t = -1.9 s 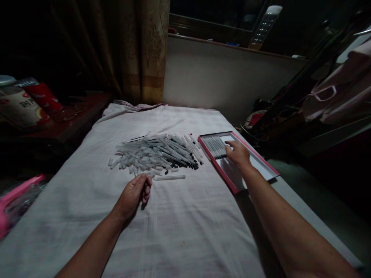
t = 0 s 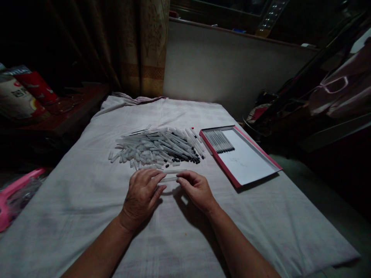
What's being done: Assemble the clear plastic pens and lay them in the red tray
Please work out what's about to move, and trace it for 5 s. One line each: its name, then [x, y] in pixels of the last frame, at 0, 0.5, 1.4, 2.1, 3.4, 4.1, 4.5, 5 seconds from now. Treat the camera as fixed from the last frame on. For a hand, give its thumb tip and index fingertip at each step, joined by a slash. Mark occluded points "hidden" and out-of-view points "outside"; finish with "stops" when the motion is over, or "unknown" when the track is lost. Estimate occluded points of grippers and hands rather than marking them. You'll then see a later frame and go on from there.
thin black ink refill: hidden hidden [206, 157] [185, 171] hidden hidden hidden hidden
small black pen plug: hidden hidden hidden hidden [184, 174] [179, 181] stops
right hand: [178, 180]/[175, 179] [195, 159]/[192, 158] [221, 154]/[219, 156] [203, 159]/[201, 162] [184, 175]/[181, 168] [179, 181]/[176, 178] [179, 181]/[176, 187] [181, 181]/[177, 187]

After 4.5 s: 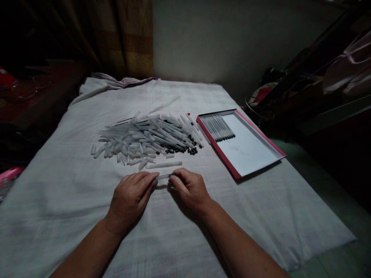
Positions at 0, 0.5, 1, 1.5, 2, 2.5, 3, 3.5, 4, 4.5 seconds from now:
right hand: [171, 177]/[169, 183] [173, 176]/[170, 182] [173, 177]/[172, 184] [173, 180]/[171, 175] [173, 180]/[171, 178] [173, 180]/[170, 181] [173, 179]/[174, 189] [172, 178]/[173, 188] [171, 175]/[175, 192] [171, 177]/[170, 187]

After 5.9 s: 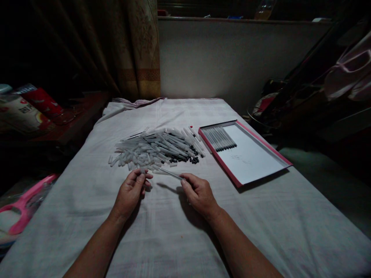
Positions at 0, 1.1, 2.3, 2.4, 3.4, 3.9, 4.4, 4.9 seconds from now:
clear plastic pen barrel: [174, 175] [161, 182] [161, 190] [161, 189] [232, 133] [227, 134] [229, 134] [231, 136]
clear pen cap: [143, 171] [146, 179] hidden hidden hidden hidden hidden hidden
left hand: [146, 174]/[146, 173] [151, 178]/[150, 178] [155, 193]/[149, 206] [155, 192]/[150, 206] [140, 176]/[142, 180] [140, 177]/[142, 181] stops
right hand: [183, 182]/[177, 178] [175, 189]/[170, 189] [175, 193]/[172, 201] [175, 193]/[172, 201] [239, 136]/[239, 137] [232, 136]/[230, 134] [235, 137]/[232, 136] [239, 141]/[234, 139]

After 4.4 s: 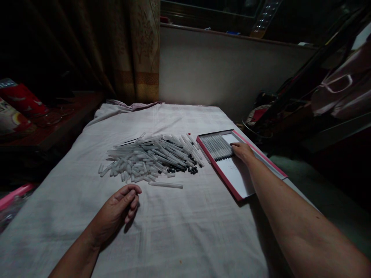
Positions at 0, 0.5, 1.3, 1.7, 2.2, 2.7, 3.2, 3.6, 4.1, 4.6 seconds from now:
clear plastic pen barrel: hidden hidden hidden hidden [196, 154] [197, 155] [201, 156] [166, 184] [142, 189] [141, 186]
left hand: [136, 191]/[138, 193] [139, 193]/[139, 193] [140, 194]/[140, 194] [140, 194]/[139, 194] [140, 195]/[140, 193] [140, 197]/[140, 194] [141, 196]/[140, 194] [142, 197]/[140, 190] [142, 196]/[146, 188] [141, 193]/[144, 185]
right hand: [233, 146]/[229, 145] [237, 151]/[232, 148] [235, 152]/[229, 149] [238, 153]/[232, 149] [224, 151]/[218, 145] [204, 167]/[203, 165] [210, 167]/[209, 166] [187, 187]/[186, 185] [178, 168]/[174, 169] [183, 149]/[180, 148]

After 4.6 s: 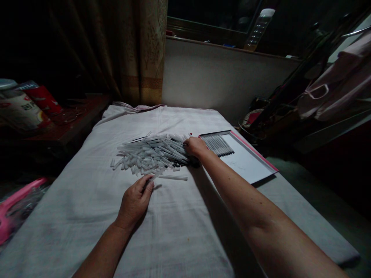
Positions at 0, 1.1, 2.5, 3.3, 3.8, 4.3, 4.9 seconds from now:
thin black ink refill: hidden [192, 144] [193, 151] [193, 152] [192, 152] [182, 146] [168, 161]
right hand: [186, 146]/[183, 146] [198, 153]/[196, 153] [180, 166]/[175, 165] [176, 170]/[173, 168] [175, 168]/[173, 169] [180, 161]/[178, 159] [176, 163]/[177, 161]

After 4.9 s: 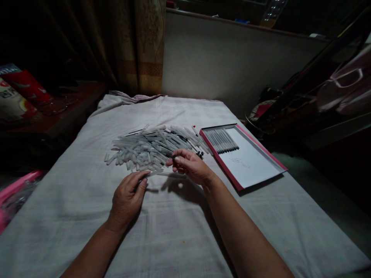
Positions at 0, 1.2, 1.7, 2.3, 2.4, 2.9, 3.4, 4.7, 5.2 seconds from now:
clear plastic pen barrel: [143, 177] [146, 175] [149, 175] [151, 175] [151, 175] [150, 176] [167, 185] [188, 174] [190, 167]
thin black ink refill: [164, 158] [158, 170] hidden hidden hidden hidden hidden hidden hidden
small black pen plug: hidden hidden hidden [167, 171] [166, 171] [166, 171] [180, 184] hidden hidden
left hand: [146, 180]/[149, 173] [146, 179]/[149, 173] [147, 180]/[151, 173] [147, 181]/[152, 174] [147, 181]/[151, 174] [148, 181]/[152, 174] [162, 192]/[165, 185] [171, 182]/[171, 174] [169, 181]/[168, 179]
right hand: [173, 160]/[174, 157] [163, 170]/[158, 168] [163, 169]/[166, 176] [168, 171]/[166, 171] [167, 170]/[167, 172] [167, 174]/[165, 173] [182, 187]/[181, 191] [198, 178]/[194, 182] [201, 176]/[195, 174]

